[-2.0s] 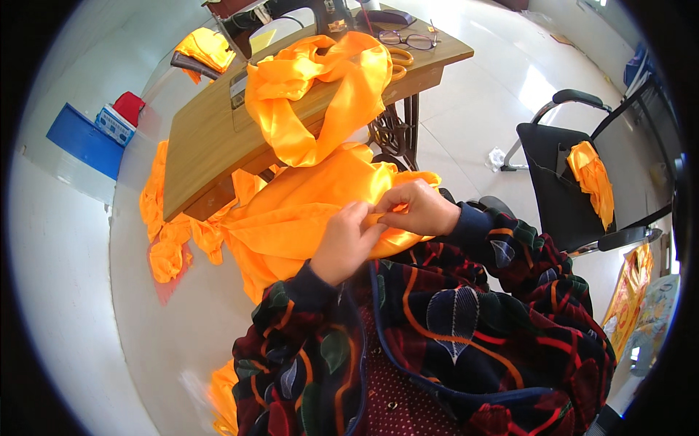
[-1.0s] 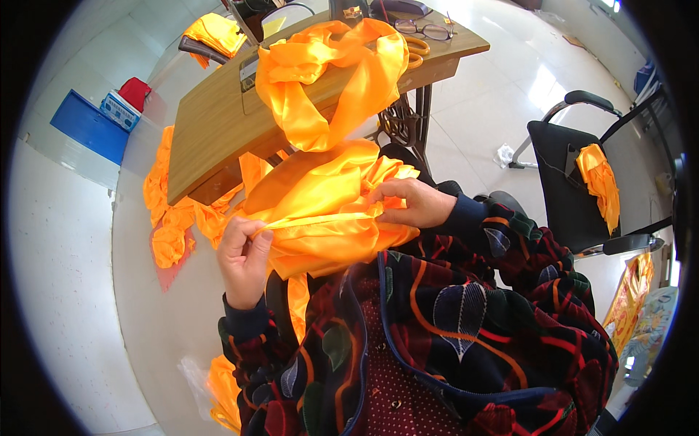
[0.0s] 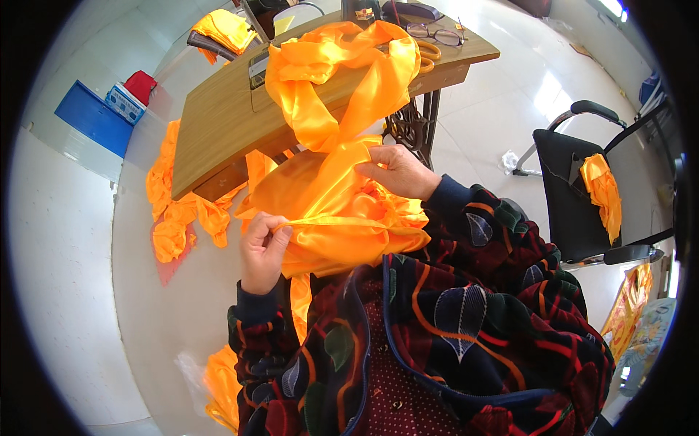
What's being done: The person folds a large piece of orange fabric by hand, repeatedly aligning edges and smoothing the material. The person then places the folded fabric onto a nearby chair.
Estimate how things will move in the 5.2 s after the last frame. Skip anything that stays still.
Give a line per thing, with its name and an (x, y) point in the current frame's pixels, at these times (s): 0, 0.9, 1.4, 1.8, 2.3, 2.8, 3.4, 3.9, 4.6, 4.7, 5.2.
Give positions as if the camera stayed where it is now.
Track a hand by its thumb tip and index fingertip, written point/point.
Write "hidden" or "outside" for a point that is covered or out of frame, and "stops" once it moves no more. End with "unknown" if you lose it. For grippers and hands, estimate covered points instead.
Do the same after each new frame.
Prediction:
large orange satin fabric: (333, 213) (322, 209) (351, 194) (337, 207) (331, 214) (334, 216) (336, 213) (331, 213) stops
left hand: (290, 228)/(288, 228) (266, 228)/(264, 228) (282, 246)/(275, 245) (270, 215)/(269, 214) (277, 221)/(277, 222) (278, 224)/(278, 223) (288, 225)/(287, 225) (287, 228)/(287, 226) (294, 233)/(297, 226) stops
right hand: (357, 169)/(355, 164) (345, 187)/(341, 184) (428, 153)/(412, 148) (376, 153)/(375, 128) (341, 188)/(332, 178) (361, 179)/(363, 175) (388, 205)/(377, 195) (371, 230)/(366, 224) (357, 208)/(355, 205) (358, 207)/(355, 204) (355, 205)/(350, 199)

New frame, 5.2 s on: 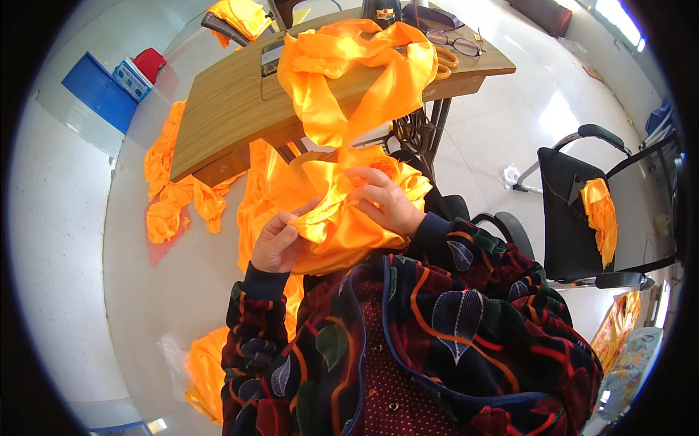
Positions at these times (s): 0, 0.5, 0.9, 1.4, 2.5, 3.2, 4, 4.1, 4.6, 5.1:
large orange satin fabric: (331, 211) (330, 211) (330, 212) (332, 211) (327, 212) (324, 211) (321, 212) (321, 213) (321, 211) (324, 199)
left hand: (291, 227)/(295, 220) (288, 226)/(292, 220) (288, 226)/(293, 222) (278, 225)/(280, 221) unknown
right hand: (356, 205)/(353, 198) (358, 197)/(358, 193) (353, 203)/(351, 199) (366, 189)/(363, 183) (352, 215)/(355, 205) (347, 222)/(346, 214) (354, 207)/(357, 204) (353, 208)/(357, 205) (352, 206)/(345, 194) (369, 191)/(364, 182)

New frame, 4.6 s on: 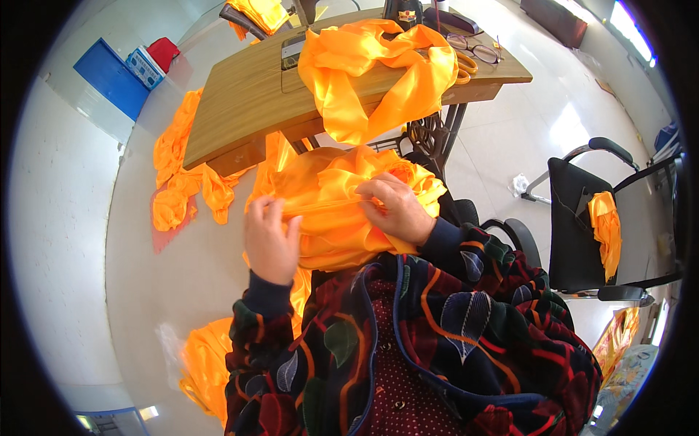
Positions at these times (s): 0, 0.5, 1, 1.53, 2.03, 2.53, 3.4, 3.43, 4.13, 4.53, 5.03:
large orange satin fabric: (336, 207) (340, 195) (343, 192) stops
left hand: (296, 217)/(291, 206) (349, 212)/(350, 208) (352, 211)/(353, 205) (350, 219)/(353, 212) (355, 219)/(354, 214) (358, 219)/(356, 215) (353, 214)/(356, 210) (353, 215)/(356, 210) (349, 210)/(356, 219) (348, 210)/(356, 219) (342, 210)/(356, 215)
right hand: (367, 204)/(362, 191) (385, 189)/(381, 181) (384, 219)/(378, 206) (382, 216)/(384, 208) (381, 219)/(384, 207) (377, 220)/(380, 207) (379, 218)/(383, 209) (379, 218)/(384, 208) (380, 204)/(379, 207) stops

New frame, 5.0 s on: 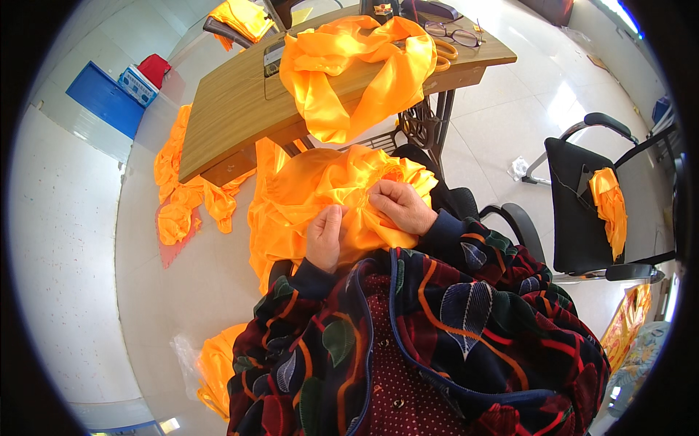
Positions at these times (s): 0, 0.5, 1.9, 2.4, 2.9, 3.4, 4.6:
large orange satin fabric: (336, 193) (336, 193) (336, 192) (335, 193) (335, 194) (335, 194) (314, 207)
left hand: (334, 209)/(348, 212) (335, 207)/(346, 209) (349, 218)/(341, 217) (357, 218)/(350, 220) (347, 211)/(356, 207) (359, 219)/(362, 211) (278, 188)/(286, 198)
right hand: (371, 198)/(370, 203) (371, 198)/(371, 202) (374, 194)/(373, 198) (371, 200)/(370, 201) (376, 206)/(371, 197) (370, 215)/(374, 206) (355, 201)/(375, 194)

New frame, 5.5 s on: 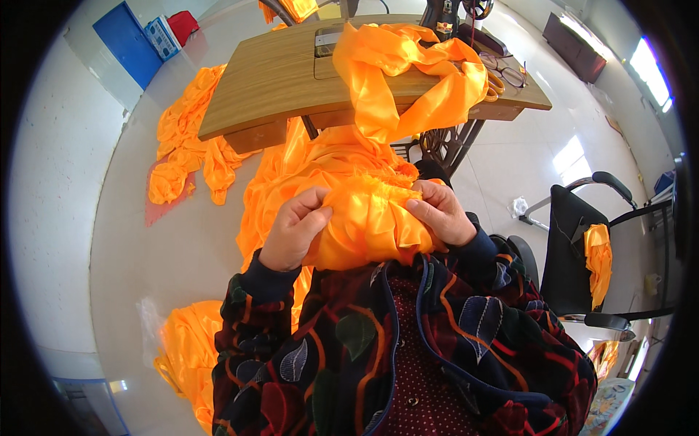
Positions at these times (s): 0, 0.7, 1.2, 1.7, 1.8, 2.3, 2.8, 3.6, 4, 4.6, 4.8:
left hand: (329, 210)/(339, 202) (328, 220)/(326, 214) (336, 237)/(336, 238) (337, 232)/(335, 241) (336, 232)/(335, 239) (342, 234)/(348, 235) (368, 260)/(383, 257) (343, 255)/(355, 257) (330, 272)/(335, 280) (304, 219)/(311, 204) (309, 219)/(317, 202)
right hand: (406, 201)/(413, 213) (400, 225)/(410, 217) (407, 225)/(428, 217) (409, 225)/(426, 220) (409, 225)/(427, 220) (408, 225)/(424, 217) (412, 217)/(409, 202) (414, 220)/(411, 206) (423, 219)/(414, 209) (420, 193)/(413, 185) (423, 187)/(414, 177)

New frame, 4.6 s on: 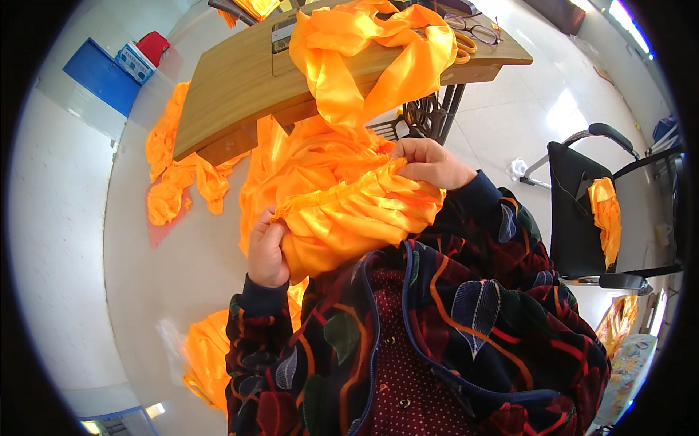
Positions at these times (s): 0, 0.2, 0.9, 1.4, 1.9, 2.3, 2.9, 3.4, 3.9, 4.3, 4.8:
left hand: (285, 220)/(289, 204) (290, 219)/(294, 201) (298, 206)/(301, 198) (289, 206)/(301, 215) (288, 207)/(305, 210) (290, 209)/(304, 218) (294, 213)/(303, 228) (302, 216)/(311, 210) (338, 252)/(341, 234) (390, 263)/(404, 250) (413, 264)/(428, 250)
right hand: (400, 173)/(391, 167) (403, 166)/(391, 158) (399, 163)/(390, 154) (400, 168)/(391, 155) (403, 169)/(393, 158) (402, 169)/(394, 159) (402, 171)/(394, 163) (402, 172)/(394, 164) (408, 186)/(406, 172) (387, 160)/(381, 152) (396, 169)/(376, 157)

